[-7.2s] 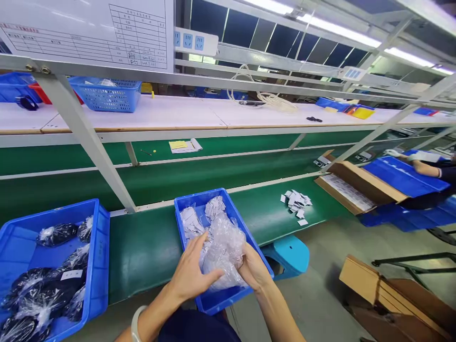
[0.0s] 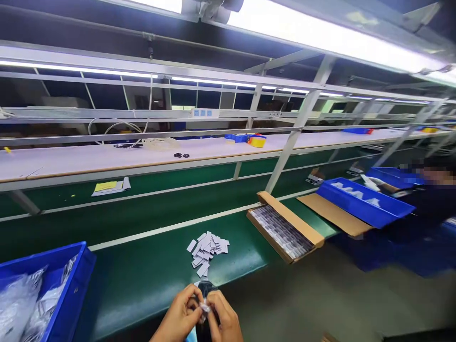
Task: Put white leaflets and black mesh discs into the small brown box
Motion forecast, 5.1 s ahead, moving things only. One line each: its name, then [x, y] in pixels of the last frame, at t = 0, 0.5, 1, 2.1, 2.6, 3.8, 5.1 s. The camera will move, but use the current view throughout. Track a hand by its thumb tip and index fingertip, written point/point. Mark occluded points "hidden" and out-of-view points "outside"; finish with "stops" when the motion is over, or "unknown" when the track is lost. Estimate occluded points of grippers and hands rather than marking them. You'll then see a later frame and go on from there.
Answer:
clear plastic disc bag: [204, 302] [194, 272] [167, 264] hidden [173, 253] [173, 233] [178, 225]
bunch of black mesh discs: [204, 309] [199, 291] [177, 293] hidden [180, 268] [180, 248] [178, 246]
left hand: [208, 308]/[203, 305] [191, 271]/[189, 272] [168, 258]/[166, 257] unknown
right hand: [209, 307]/[205, 311] [195, 277]/[198, 287] [170, 260]/[173, 266] [175, 223]/[176, 232] [178, 252]/[181, 254] [191, 227]/[191, 233] [189, 211]/[187, 214]

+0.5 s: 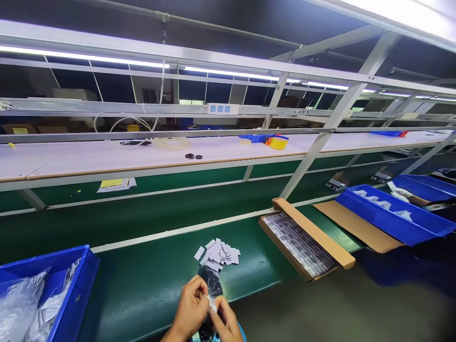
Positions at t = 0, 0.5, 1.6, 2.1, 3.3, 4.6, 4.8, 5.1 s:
clear plastic disc bag: [209, 299] [176, 284] hidden [180, 263] [181, 241] [187, 234] [182, 236] [167, 277]
bunch of black mesh discs: [209, 309] [184, 309] hidden [186, 276] [187, 253] [185, 252] stops
left hand: [206, 300]/[204, 300] [178, 276]/[175, 276] unknown
right hand: [211, 307]/[213, 316] [180, 279]/[183, 286] [188, 240]/[188, 248] [186, 263]/[190, 265] [200, 235]/[201, 242] [200, 219]/[198, 221] [178, 241]/[174, 240] [155, 282]/[154, 282]

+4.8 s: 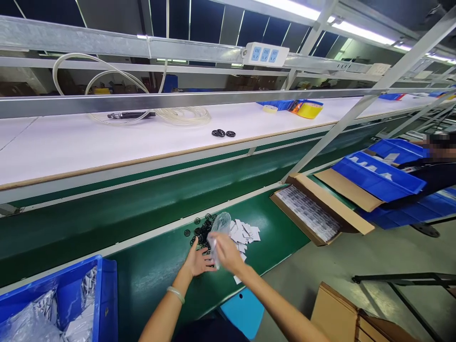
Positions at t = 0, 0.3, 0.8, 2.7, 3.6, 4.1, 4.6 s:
clear plastic disc bag: [219, 236] [208, 281] [195, 334] hidden hidden hidden hidden
left hand: [199, 237]/[211, 249] [209, 267]/[210, 258] [199, 300]/[194, 290] unknown
right hand: [217, 243]/[209, 240] [201, 295]/[199, 293] [193, 321]/[187, 300] [194, 320]/[195, 319] outside outside outside

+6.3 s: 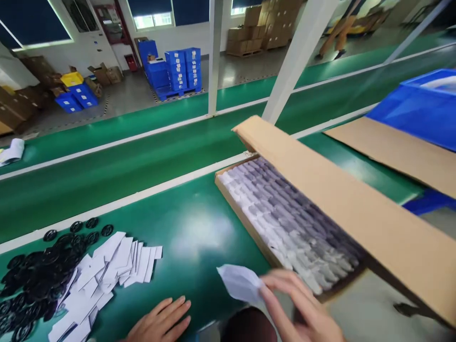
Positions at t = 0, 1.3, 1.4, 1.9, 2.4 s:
small translucent white pouch: [241, 283] outside outside outside outside
left hand: outside/[195, 319] outside outside outside outside
right hand: [249, 287]/[245, 292] outside outside outside outside

